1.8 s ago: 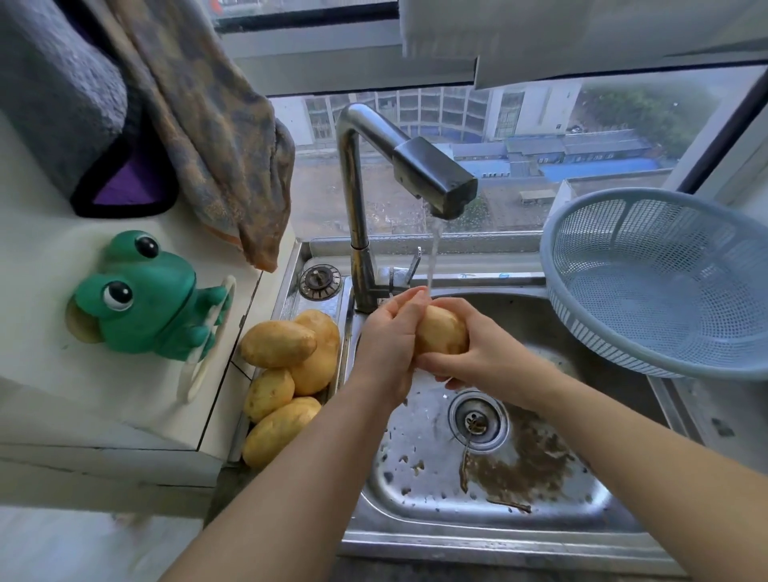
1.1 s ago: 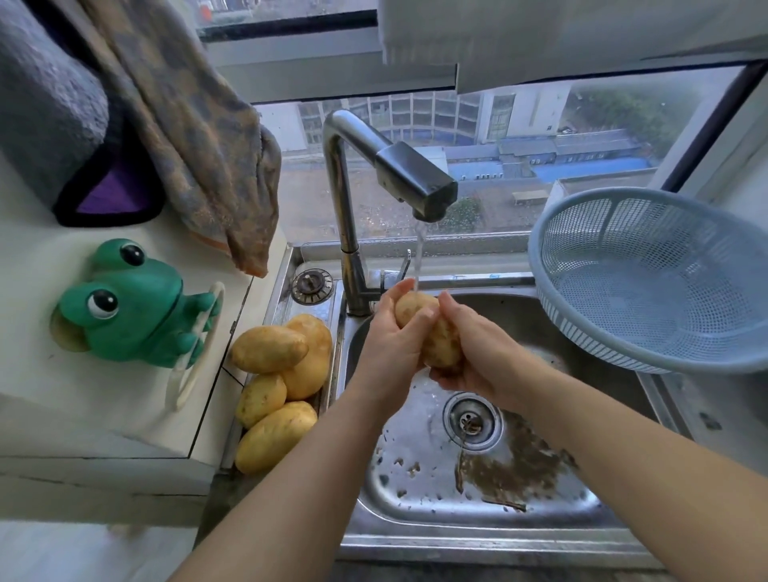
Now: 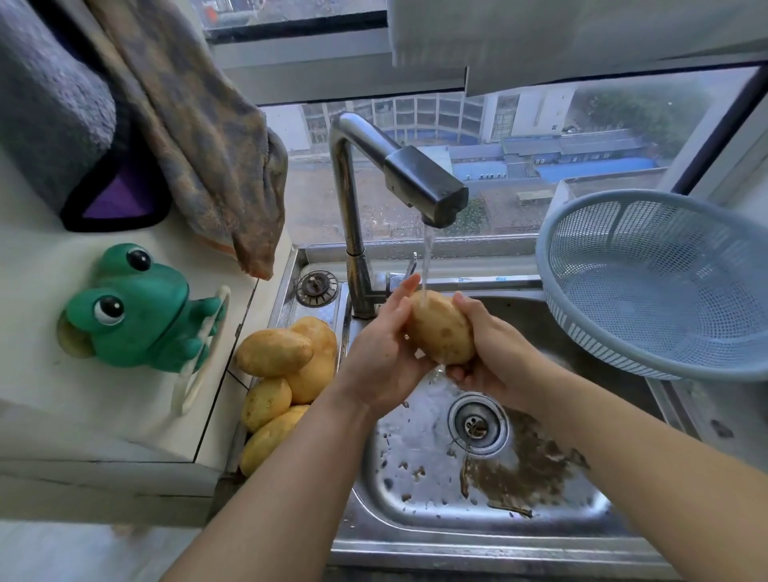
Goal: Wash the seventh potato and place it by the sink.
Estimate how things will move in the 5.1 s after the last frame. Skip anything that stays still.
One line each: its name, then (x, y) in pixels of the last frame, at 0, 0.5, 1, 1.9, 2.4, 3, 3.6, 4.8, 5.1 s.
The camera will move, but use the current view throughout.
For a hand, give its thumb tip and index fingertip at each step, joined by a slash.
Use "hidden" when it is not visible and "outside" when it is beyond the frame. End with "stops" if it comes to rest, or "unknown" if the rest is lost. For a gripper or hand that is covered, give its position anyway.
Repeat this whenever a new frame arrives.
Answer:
yellow potato: (440, 328) (433, 329) (435, 329) (434, 326) (432, 328) (417, 324) (417, 330) (422, 325) (421, 336)
left hand: (411, 296)/(428, 276) (410, 289)/(423, 291) (422, 303)/(421, 282) (420, 299)/(415, 268) (452, 343)/(423, 289) (436, 315)/(414, 289) (401, 302)/(407, 298) (397, 303)/(409, 293) (390, 309)/(407, 304)
right hand: (449, 291)/(428, 322) (413, 319)/(420, 301) (424, 300)/(422, 297) (421, 310)/(413, 292) (424, 333)/(416, 298) (428, 280)/(407, 303) (409, 326)/(404, 299) (396, 315)/(402, 292) (428, 329)/(404, 301)

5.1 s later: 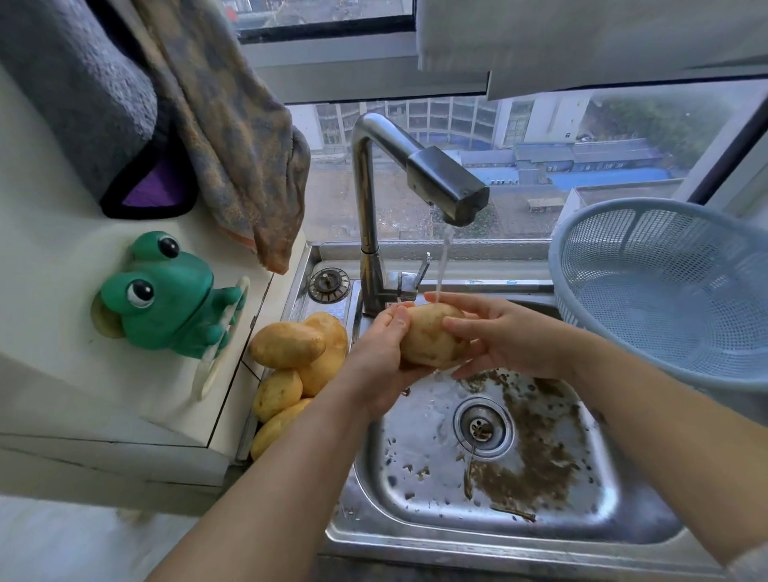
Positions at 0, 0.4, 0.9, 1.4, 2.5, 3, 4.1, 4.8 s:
yellow potato: (433, 334) (431, 328) (417, 337) (429, 331) (427, 331) (435, 325) (423, 323) (419, 322)
left hand: (404, 306)/(420, 303) (404, 299)/(417, 293) (387, 311)/(412, 323) (405, 311)/(412, 309) (399, 308)/(438, 337) (417, 290)/(443, 317) (412, 285)/(411, 306) (400, 285)/(419, 311)
right hand: (441, 327)/(418, 299) (430, 288)/(415, 296) (423, 340)/(407, 296) (435, 287)/(413, 298) (425, 307)/(418, 286) (443, 277)/(423, 297) (415, 299)/(408, 285) (427, 289)/(406, 286)

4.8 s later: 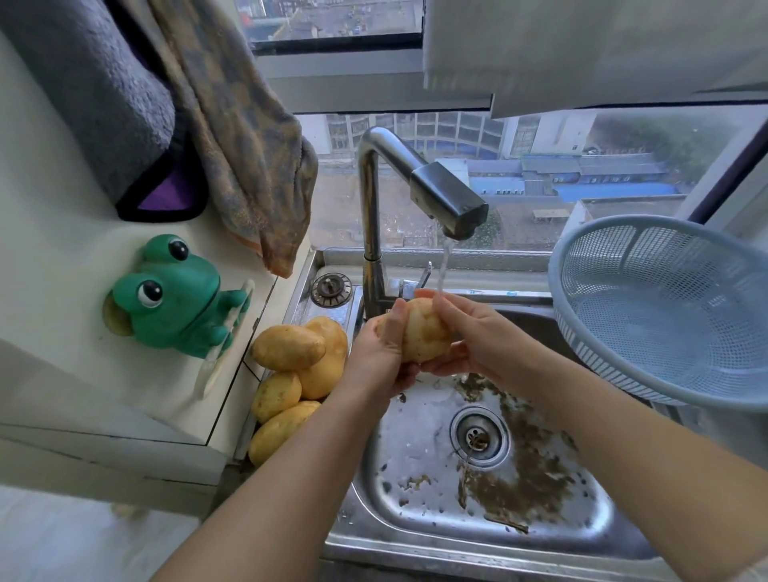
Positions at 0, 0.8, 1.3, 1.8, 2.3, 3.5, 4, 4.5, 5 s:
yellow potato: (418, 330) (429, 331) (418, 330) (437, 336) (438, 340) (425, 326) (442, 320) (451, 329) (456, 339)
left hand: (401, 293)/(418, 319) (409, 301)/(438, 339) (398, 312)/(441, 349) (414, 307)/(448, 353) (421, 308)/(445, 358) (401, 300)/(436, 335) (464, 310)/(433, 308) (436, 286)/(444, 295) (434, 300)/(446, 288)
right hand: (427, 298)/(406, 294) (426, 284)/(409, 307) (395, 336)/(394, 295) (413, 319)/(405, 306) (435, 323)/(412, 313) (393, 328)/(408, 299) (460, 280)/(444, 292) (458, 297)/(447, 301) (455, 302)/(438, 318)

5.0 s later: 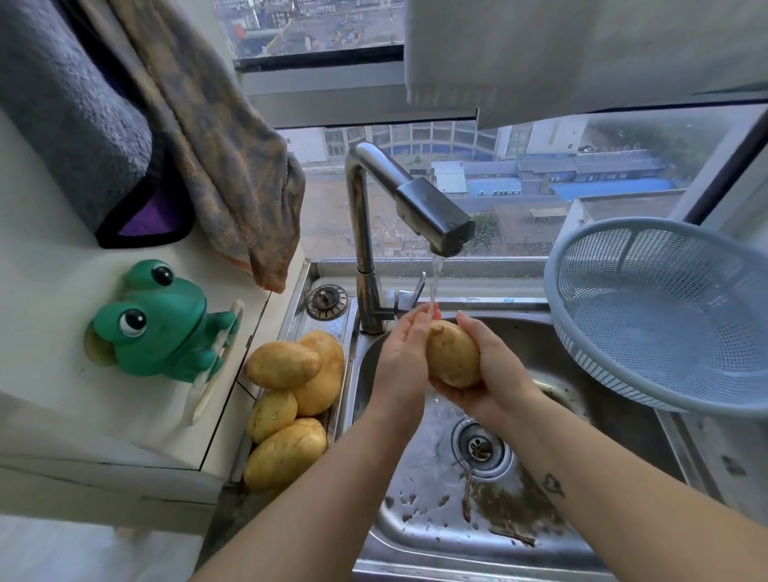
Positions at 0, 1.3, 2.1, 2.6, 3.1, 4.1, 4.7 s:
yellow potato: (451, 353) (445, 353) (447, 354) (442, 348) (440, 348) (427, 336) (408, 339)
left hand: (427, 314)/(439, 301) (434, 314)/(436, 302) (447, 339)/(434, 302) (429, 335)/(437, 308) (427, 339)/(435, 308) (393, 307)/(411, 307) (385, 313)/(403, 318)
right hand: (449, 315)/(432, 331) (444, 319)/(431, 330) (443, 319)/(427, 335) (441, 312)/(428, 321) (440, 312)/(428, 319) (401, 357)/(420, 303) (412, 293)/(396, 305)

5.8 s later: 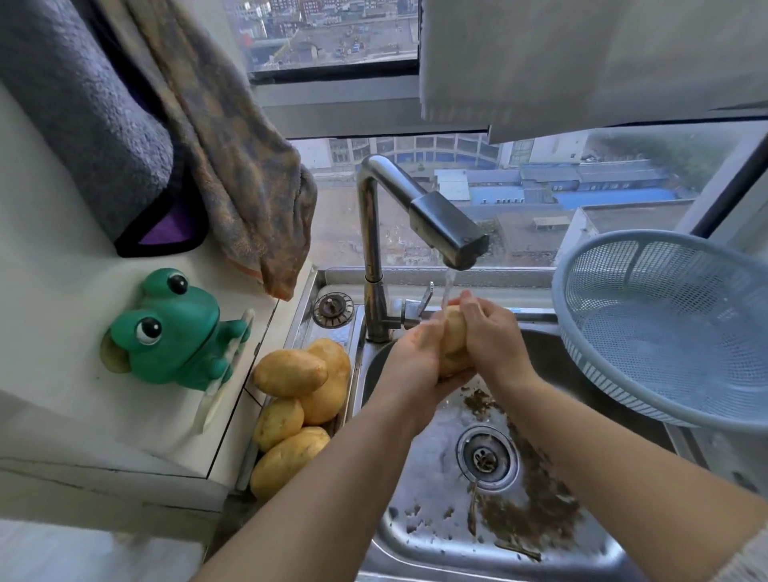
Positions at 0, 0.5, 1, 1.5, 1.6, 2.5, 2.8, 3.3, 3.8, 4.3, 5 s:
yellow potato: (454, 341) (460, 334) (441, 346) (433, 354) (436, 354) (443, 353) (449, 346) (492, 346) (477, 343) (494, 329) (459, 345)
left hand: (436, 310)/(456, 321) (422, 307)/(445, 310) (420, 326)/(427, 318) (435, 336)/(430, 326) (428, 335)/(429, 323) (428, 325)/(454, 343) (443, 321)/(440, 329) (480, 312)/(489, 325) (468, 310)/(481, 321) (471, 295)/(499, 300) (439, 302)/(446, 303)
right hand: (461, 288)/(439, 308) (449, 296)/(451, 300) (418, 316)/(426, 315) (425, 316)/(425, 325) (454, 308)/(431, 325) (437, 309)/(430, 319) (458, 312)/(436, 313) (491, 314)/(483, 324) (481, 314)/(459, 335) (509, 289)/(474, 322) (471, 311)/(440, 336)

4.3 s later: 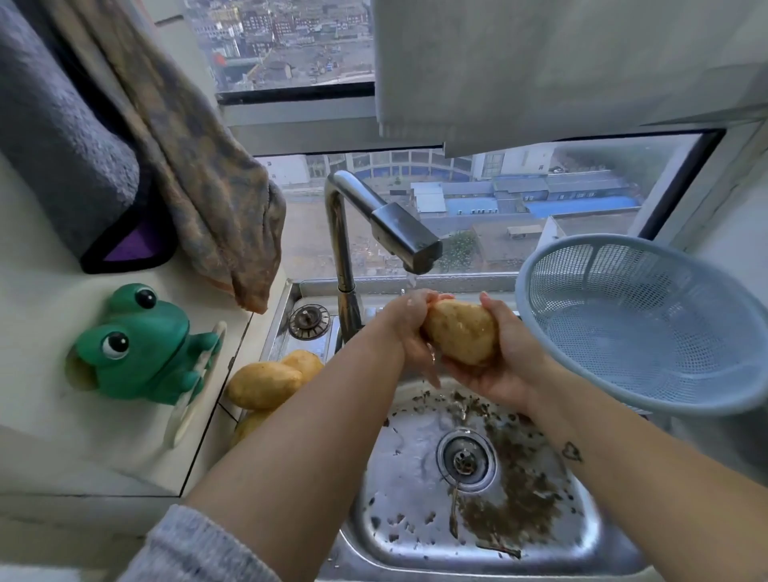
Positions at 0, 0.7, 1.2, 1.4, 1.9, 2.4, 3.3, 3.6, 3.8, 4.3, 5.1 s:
yellow potato: (461, 331) (428, 348) (449, 346) (439, 350) (427, 347) (437, 361) (377, 354) (384, 354) (400, 340) (380, 342) (387, 344)
left hand: (438, 300)/(464, 303) (406, 307)/(413, 308) (429, 294)/(442, 299) (406, 297)/(437, 307) (407, 319)/(409, 304) (415, 308)/(417, 309) (350, 307)/(377, 329) (371, 323)/(403, 335) (389, 318)/(428, 327) (362, 315)/(405, 325) (371, 323)/(408, 337)
right hand: (472, 292)/(442, 325) (438, 315)/(410, 340) (458, 312)/(436, 340) (428, 320)/(425, 332) (432, 314)/(410, 338) (431, 324)/(411, 342) (403, 312)/(376, 322) (413, 325)/(388, 327) (420, 314)/(402, 304) (440, 296)/(399, 307) (420, 315)/(400, 343)

